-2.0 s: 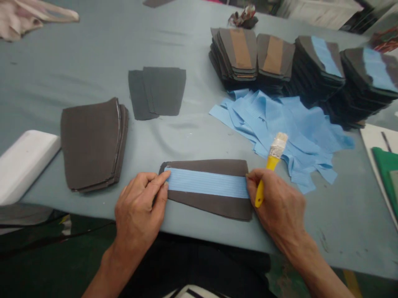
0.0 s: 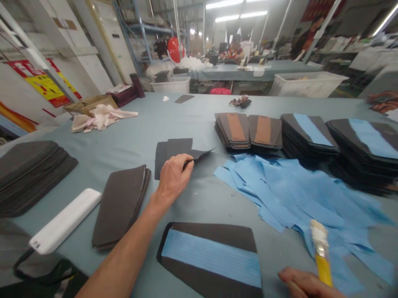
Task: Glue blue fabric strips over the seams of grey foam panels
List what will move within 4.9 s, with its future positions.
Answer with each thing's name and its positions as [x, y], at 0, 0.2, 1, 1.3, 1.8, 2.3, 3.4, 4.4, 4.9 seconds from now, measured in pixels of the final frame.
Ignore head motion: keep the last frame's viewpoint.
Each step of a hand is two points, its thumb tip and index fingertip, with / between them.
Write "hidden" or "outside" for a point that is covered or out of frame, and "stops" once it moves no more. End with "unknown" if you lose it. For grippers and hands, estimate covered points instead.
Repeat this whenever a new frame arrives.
yellow-handled glue brush: hidden [333, 274] [284, 285] outside outside outside outside [186, 249] [142, 219]
grey foam panel: [196, 156] [211, 172] [216, 233] [214, 249] [220, 254] [223, 259] [216, 260] [208, 269] [208, 269]
left hand: [195, 163]/[192, 162] [198, 173]/[201, 175] [180, 233]/[194, 221] [162, 257]/[160, 221] [181, 289]/[182, 215] [180, 275]/[183, 217] [178, 281]/[179, 217] [107, 234]/[114, 222] [117, 218]/[129, 211]

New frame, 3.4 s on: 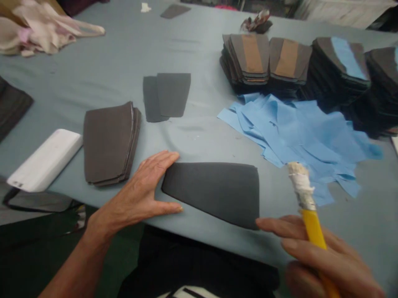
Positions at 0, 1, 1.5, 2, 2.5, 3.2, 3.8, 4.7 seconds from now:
yellow-handled glue brush: [314, 230] [193, 177] [134, 151] [137, 150] [131, 123] [125, 85] [100, 59] [126, 100]
grey foam panel: [213, 191] [181, 173] stops
left hand: [182, 206]/[178, 157] [94, 172]/[99, 160] [103, 159]/[117, 153] [103, 158]/[115, 152] [101, 159]/[114, 152] [102, 165]/[115, 153] [100, 163]/[114, 152] [101, 161]/[115, 153]

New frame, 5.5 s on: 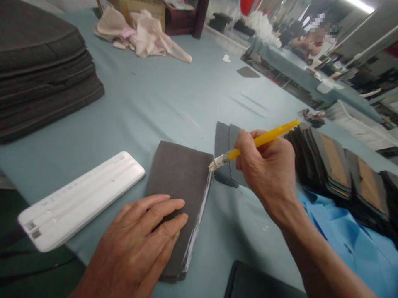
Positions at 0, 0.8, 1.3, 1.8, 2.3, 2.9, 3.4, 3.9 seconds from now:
yellow-handled glue brush: [255, 143] [297, 182] [261, 162] [291, 138] [215, 209] [189, 183] [190, 142] [198, 124]
left hand: [167, 233]/[189, 220] [168, 229]/[187, 220] [170, 231]/[189, 222] [176, 235]/[191, 223] [199, 252]/[192, 215] [198, 253]/[191, 217] [203, 255]/[192, 217] [199, 253]/[192, 218]
right hand: [240, 133]/[235, 155] [262, 157]/[258, 190] [242, 147]/[239, 172] [265, 120]/[255, 142] [181, 187]/[191, 205] [153, 164]/[172, 188] [165, 128]/[174, 152] [179, 109]/[180, 129]

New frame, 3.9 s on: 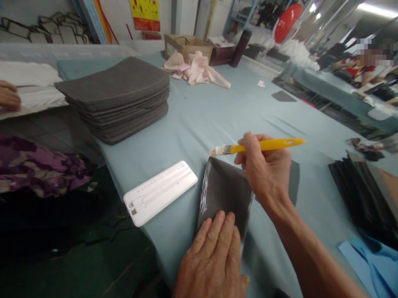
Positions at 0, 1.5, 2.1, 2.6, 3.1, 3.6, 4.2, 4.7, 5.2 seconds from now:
yellow-handled glue brush: [258, 147] [266, 189] [256, 169] [252, 167] [263, 196] [265, 225] [362, 261] outside [277, 262]
left hand: [246, 264]/[238, 229] [249, 266]/[236, 228] [249, 266]/[239, 229] [250, 264]/[239, 228] [247, 264]/[239, 228] [245, 264]/[249, 225] [255, 261]/[245, 225] [255, 197]/[242, 213] [250, 192]/[240, 214]
right hand: [243, 133]/[237, 148] [248, 171]/[245, 181] [234, 153]/[233, 164] [235, 154]/[233, 165] [236, 178]/[235, 200] [234, 202]/[238, 232] [331, 222]/[316, 238] [295, 261]/[279, 281] [248, 227]/[243, 255]

